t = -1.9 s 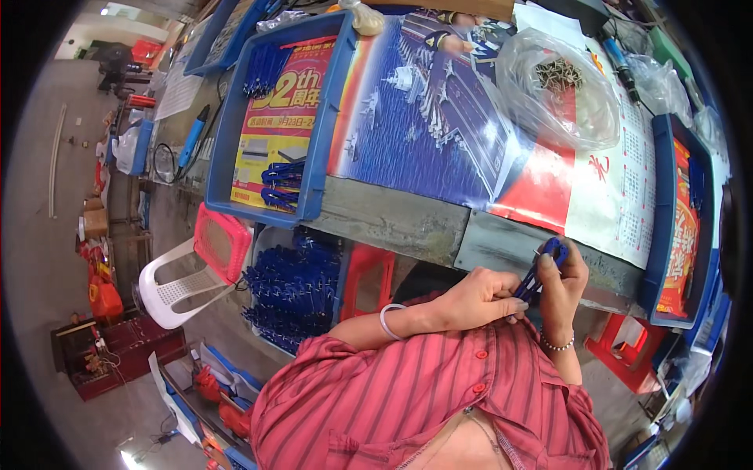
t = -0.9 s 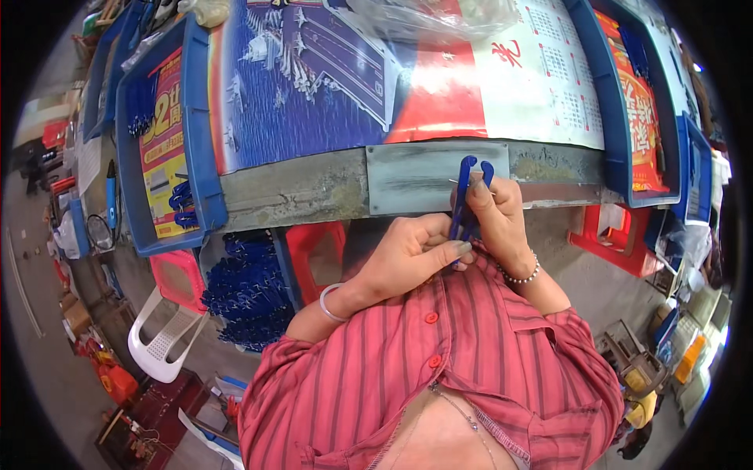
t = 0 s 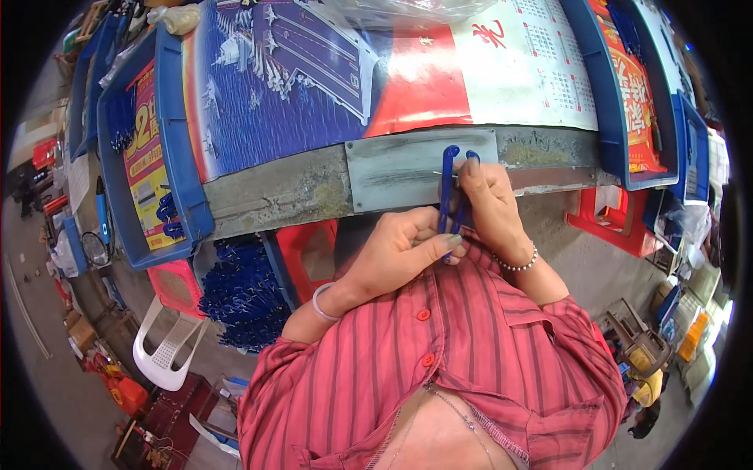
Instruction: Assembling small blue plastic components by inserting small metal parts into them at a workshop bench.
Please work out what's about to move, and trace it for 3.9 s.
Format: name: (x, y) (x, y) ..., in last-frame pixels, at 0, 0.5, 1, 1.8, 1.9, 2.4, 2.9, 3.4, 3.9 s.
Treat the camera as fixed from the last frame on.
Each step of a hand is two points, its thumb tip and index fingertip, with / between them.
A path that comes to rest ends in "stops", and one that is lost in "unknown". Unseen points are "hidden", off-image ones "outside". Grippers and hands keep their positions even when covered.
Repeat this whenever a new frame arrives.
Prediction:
right hand: (453, 178)/(444, 185) (435, 203)/(442, 167) (464, 165)/(448, 188) (433, 196)/(442, 176) (438, 194)/(446, 175) (447, 187)/(444, 196) (445, 197)/(450, 186) (453, 188)/(451, 186) (443, 209)/(447, 199)

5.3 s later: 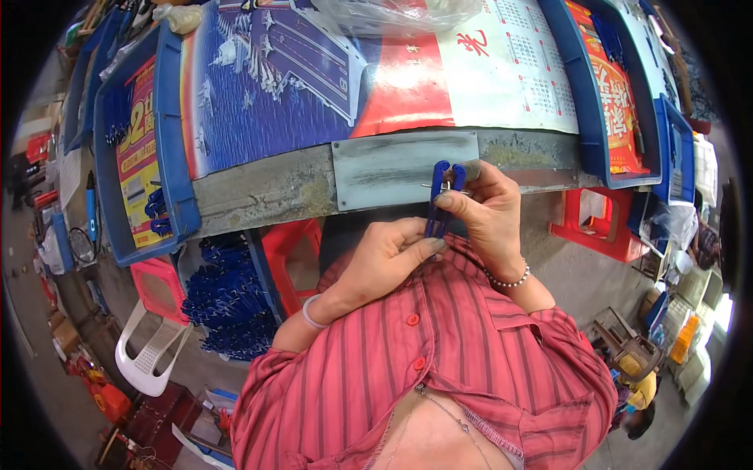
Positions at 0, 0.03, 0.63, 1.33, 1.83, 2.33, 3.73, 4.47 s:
right hand: (436, 200)/(446, 177) (436, 200)/(446, 176) (436, 199)/(455, 171) (435, 204)/(440, 182) (432, 203)/(431, 196) (438, 190)/(445, 190) stops

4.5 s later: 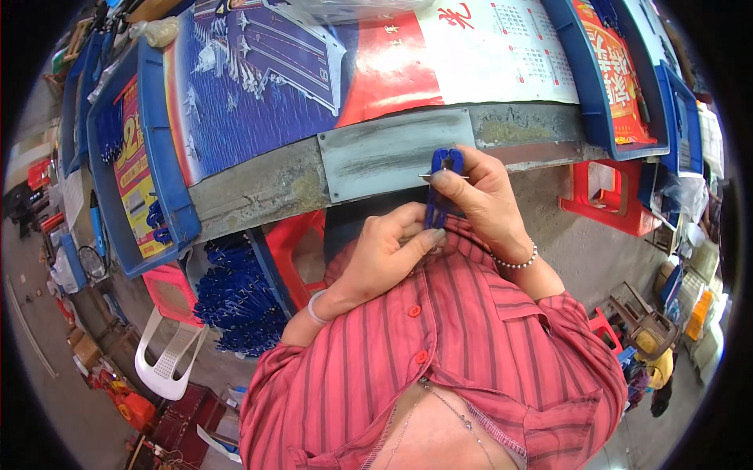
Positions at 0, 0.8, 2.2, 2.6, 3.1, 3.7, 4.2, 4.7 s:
blue plastic clip with metal spring: (441, 193) (437, 185) (439, 136) (439, 137) (424, 158) (376, 174) (384, 166) (392, 167)
left hand: (439, 233)/(443, 222) (425, 195)/(423, 174) (433, 138)/(436, 122) (432, 132)/(434, 124) (414, 161)/(417, 147) (376, 191)/(376, 172) (381, 171)/(393, 153) (392, 174)/(400, 152)
right hand: (431, 188)/(432, 172) (442, 192)/(431, 177) (444, 145)/(431, 133) (444, 142)/(431, 129) (429, 167)/(416, 153) (387, 195)/(392, 173) (399, 180)/(404, 171) (404, 174)/(406, 172)

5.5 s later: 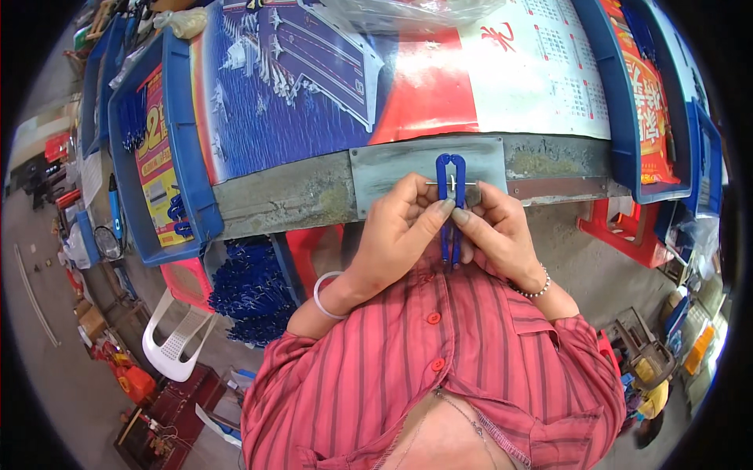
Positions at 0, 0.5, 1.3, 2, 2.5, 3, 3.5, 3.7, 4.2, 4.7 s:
blue plastic clip with metal spring: (451, 204) (465, 198) (469, 199) (453, 176) (442, 179) (435, 187) (380, 230) (364, 241) (355, 237) (364, 227)
left hand: (446, 206)/(445, 201) (462, 199)/(459, 197) (462, 197)/(457, 195) (447, 172)/(449, 165) (435, 177)/(436, 169) (429, 188)/(427, 184) (371, 236)/(370, 230) (358, 246)/(356, 241) (349, 240)/(350, 237) (353, 229)/(355, 226)
right hand: (457, 213)/(449, 203) (469, 207)/(459, 197) (475, 208)/(463, 196) (459, 184)/(446, 168) (446, 187)/(435, 171) (440, 196)/(430, 182) (387, 236)/(381, 229) (370, 244)/(366, 238) (359, 240)/(363, 240) (370, 228)/(372, 228)

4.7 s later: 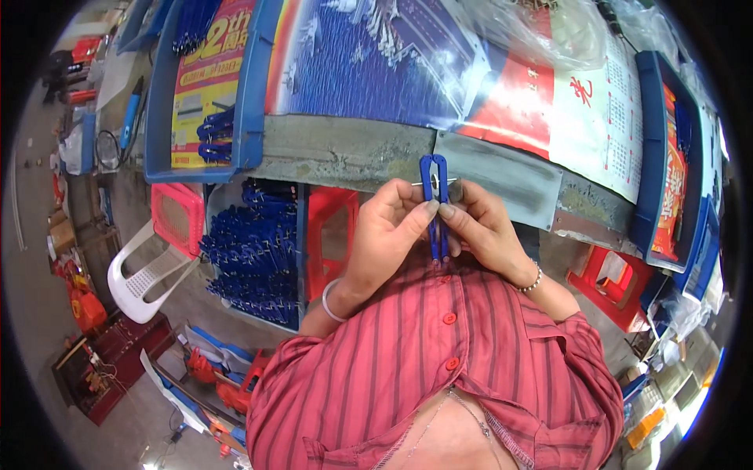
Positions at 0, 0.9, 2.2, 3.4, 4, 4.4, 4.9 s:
blue plastic clip with metal spring: (437, 204) (439, 194) (161, 129) (222, 119) stops
left hand: (429, 203)/(429, 201) (434, 199)/(431, 190) (146, 117)/(153, 114) (205, 117)/(204, 114) (191, 27)/(188, 27) (204, 16)/(193, 21) (199, 15)/(196, 16)
right hand: (443, 207)/(439, 209) (449, 199)/(444, 200) (394, 204)/(394, 198) (413, 220)/(414, 213) (498, 192)/(500, 184) (487, 195)/(493, 187) (484, 192)/(490, 183)

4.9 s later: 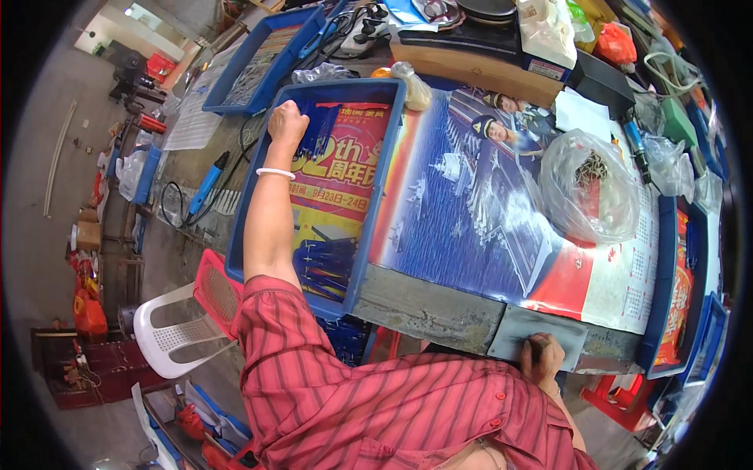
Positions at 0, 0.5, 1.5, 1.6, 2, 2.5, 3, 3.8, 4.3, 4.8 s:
single blue plastic clip arm: hidden hidden (483, 362) (482, 364) (476, 364) (477, 369) (492, 356) (502, 372) (514, 374) (531, 383)
small metal spring: hidden hidden hidden hidden hidden hidden (536, 359) (521, 368) hidden hidden
left hand: (300, 116)/(295, 115) (284, 108)/(277, 109) (486, 359)/(491, 351) (487, 360)/(492, 352) (480, 360)/(485, 357) (483, 361)/(488, 359) (490, 341)/(499, 341) (501, 353)/(511, 354) (514, 376)/(513, 375) (526, 388)/(527, 385)
right hand: (528, 344)/(535, 340) (526, 342)/(534, 338) (584, 185)/(590, 177) (581, 186)/(587, 176) (583, 181)/(587, 172) (604, 176)/(611, 174) (530, 368)/(538, 354) (518, 376)/(523, 365) (514, 385)/(526, 378) (525, 386)/(535, 379)

